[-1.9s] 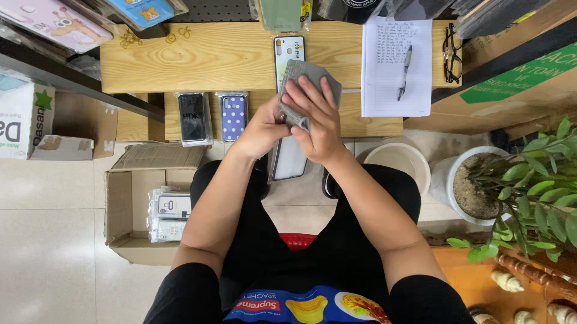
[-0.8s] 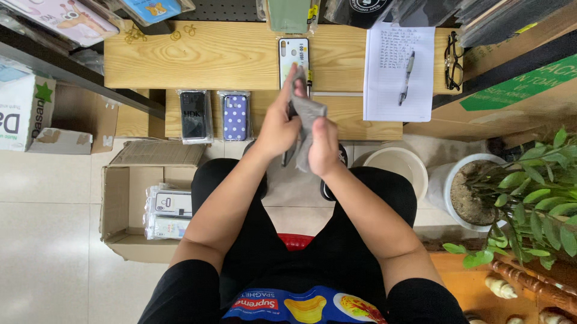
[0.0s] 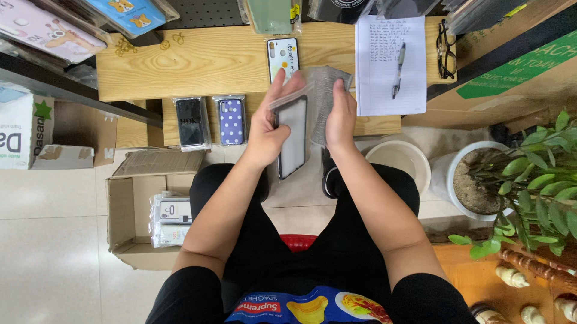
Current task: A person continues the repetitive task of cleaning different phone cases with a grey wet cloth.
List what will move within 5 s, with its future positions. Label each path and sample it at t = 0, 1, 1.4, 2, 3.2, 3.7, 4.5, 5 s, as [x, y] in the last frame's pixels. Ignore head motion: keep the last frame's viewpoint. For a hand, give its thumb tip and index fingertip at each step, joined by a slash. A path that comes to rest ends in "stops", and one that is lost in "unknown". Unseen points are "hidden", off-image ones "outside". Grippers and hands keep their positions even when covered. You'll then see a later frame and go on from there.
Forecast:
grey cleaning cloth: [325, 101] [307, 97] [313, 101] [301, 94] [302, 91] [320, 84] [292, 100] [275, 119]
sunflower LOVE phone case in clear bag: [291, 135] [288, 152] [276, 149] [289, 147] [285, 137] [282, 128] [286, 132] [268, 110]
left hand: [286, 135]/[282, 75] [286, 144]/[292, 102] [269, 142]/[281, 81] [287, 135]/[286, 76] [258, 102]/[277, 71] [251, 93]/[265, 61] [258, 89]/[285, 68] [228, 83]/[251, 61]
right hand: [342, 90]/[329, 91] [297, 133]/[282, 109] [326, 122]/[308, 96] [288, 128]/[279, 98] [304, 111]/[306, 81] [310, 114]/[310, 87] [267, 135]/[260, 106] [261, 156]/[245, 131]

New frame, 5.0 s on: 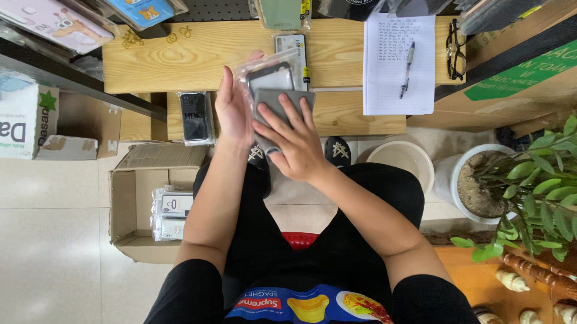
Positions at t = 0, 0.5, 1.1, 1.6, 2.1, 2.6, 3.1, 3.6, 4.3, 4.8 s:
grey cleaning cloth: [282, 115] [298, 102] [315, 112] [322, 74] [299, 96] [271, 122] [309, 116] [309, 115] [302, 119] [309, 109]
sunflower LOVE phone case in clear bag: [275, 106] [290, 73] [259, 67] [313, 110] [295, 88] [239, 62] [249, 62] [265, 76] [248, 75] [237, 70]
left hand: [235, 77]/[259, 56] [262, 86]/[273, 63] [267, 92]/[254, 52] [315, 131]/[317, 116] [267, 104]/[282, 73] [218, 76]/[216, 45] [264, 94]/[248, 68] [292, 95]/[288, 86] [276, 94]/[269, 87] [267, 85]/[258, 75]
right hand: [267, 152]/[251, 127] [277, 140]/[264, 116] [339, 103]/[320, 98] [298, 113]/[297, 75] [276, 137]/[271, 100] [268, 155]/[249, 135] [323, 106]/[312, 98] [309, 112]/[301, 114] [307, 121]/[296, 120] [313, 120]/[309, 117]

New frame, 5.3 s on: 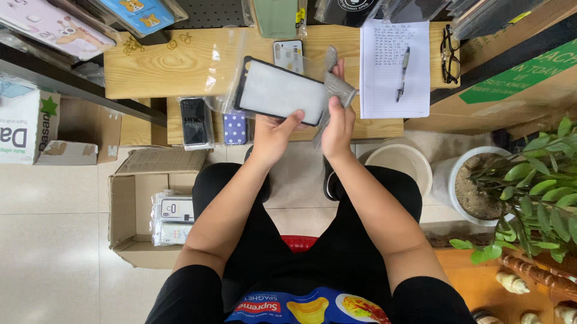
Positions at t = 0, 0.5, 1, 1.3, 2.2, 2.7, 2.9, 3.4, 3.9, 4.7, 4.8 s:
grey cleaning cloth: [334, 92] [298, 106] [313, 104] [340, 92] [311, 104] [349, 93] [321, 90] [328, 88] [327, 86] [277, 133] [274, 137]
sunflower LOVE phone case in clear bag: [281, 92] [254, 77] [295, 101] [307, 117] [294, 104] [301, 111] [308, 121] [311, 126] [306, 128] [259, 92] [253, 88]
left hand: [302, 116]/[301, 110] [271, 103]/[273, 71] [299, 128]/[302, 121] [303, 140]/[313, 125] [296, 120]/[299, 99] [306, 128]/[310, 99] [318, 133]/[317, 92] [313, 143]/[323, 99] [306, 139]/[318, 98] [236, 92]/[266, 79] [227, 86]/[257, 72]
right hand: [333, 95]/[338, 71] [294, 134]/[289, 105] [309, 114]/[309, 84] [339, 100]/[344, 68] [310, 118]/[308, 89] [366, 93]/[359, 81] [308, 127]/[298, 93] [300, 125]/[294, 91] [303, 119]/[302, 84] [261, 173]/[243, 145] [262, 175]/[242, 150]

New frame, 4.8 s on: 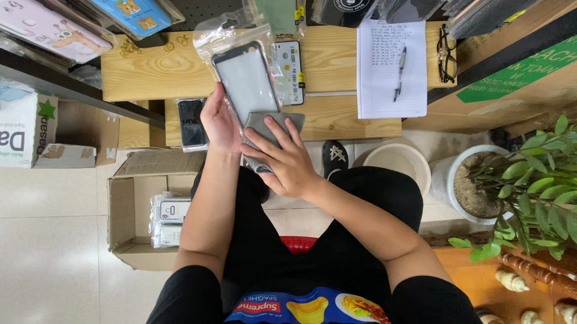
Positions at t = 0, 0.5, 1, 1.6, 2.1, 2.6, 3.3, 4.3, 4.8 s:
grey cleaning cloth: [270, 138] [326, 106] [298, 105] [260, 144] [284, 146] [294, 98] [267, 147] [338, 94] [301, 124]
sunflower LOVE phone case in clear bag: [249, 88] [280, 109] [299, 120] [242, 88] [220, 80] [298, 126] [242, 88] [265, 76] [241, 71]
left hand: [223, 87]/[253, 73] [265, 94]/[270, 67] [263, 100]/[294, 88] [213, 78]/[241, 64] [183, 70]/[203, 47] [270, 97]/[294, 86] [213, 73]/[234, 56] [277, 95]/[275, 95] [256, 87]/[251, 83]
right hand: [259, 175]/[239, 151] [338, 127]/[316, 89] [277, 138]/[272, 105] [261, 175]/[240, 150] [295, 146]/[294, 159] [295, 126]/[273, 100] [274, 177]/[254, 164] [356, 97]/[347, 84] [305, 128]/[301, 126]

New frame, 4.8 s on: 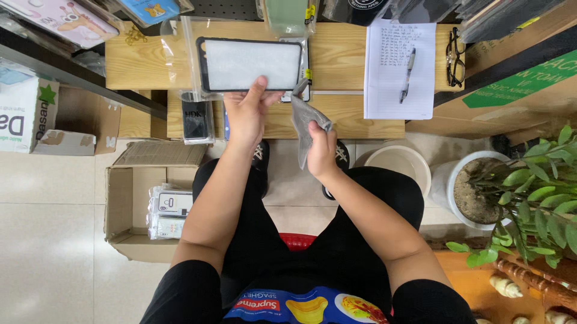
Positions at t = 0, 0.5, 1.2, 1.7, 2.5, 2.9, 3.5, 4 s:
grey cleaning cloth: [307, 121] [292, 116] [321, 99] [312, 103] [322, 100] [324, 100] [318, 93] [283, 135]
sunflower LOVE phone case in clear bag: [250, 65] [269, 73] [316, 106] [308, 121] [303, 139] [294, 139] [295, 126] [237, 93]
left hand: [264, 82]/[260, 78] [244, 80]/[279, 70] [295, 103]/[314, 86] [275, 98]/[311, 86] [316, 131]/[327, 94] [303, 137]/[310, 84] [294, 121]/[296, 71] [225, 90]/[209, 41]
right hand: [312, 126]/[307, 124] [282, 149]/[267, 119] [300, 129]/[297, 93] [286, 134]/[286, 101] [303, 125]/[295, 93] [321, 104]/[323, 76] [312, 117]/[313, 84] [286, 147]/[276, 124]

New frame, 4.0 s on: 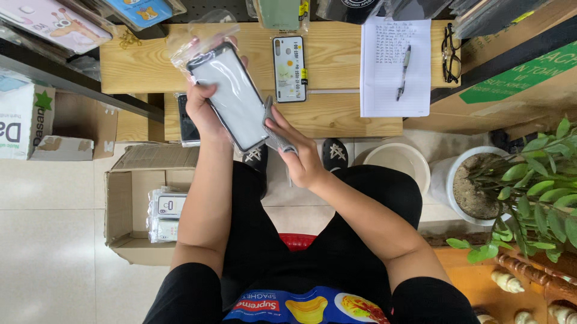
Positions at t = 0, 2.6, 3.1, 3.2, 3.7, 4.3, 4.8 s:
grey cleaning cloth: [278, 137] [299, 112] [302, 115] [306, 113] [304, 106] [284, 95] [319, 95]
sunflower LOVE phone case in clear bag: [231, 95] [287, 64] stops
right hand: [281, 149]/[270, 126] [318, 99]/[313, 101] [320, 101]/[312, 102] [324, 99]/[317, 101] [324, 98]/[316, 94] [305, 113]/[307, 95] [331, 89]/[328, 77]

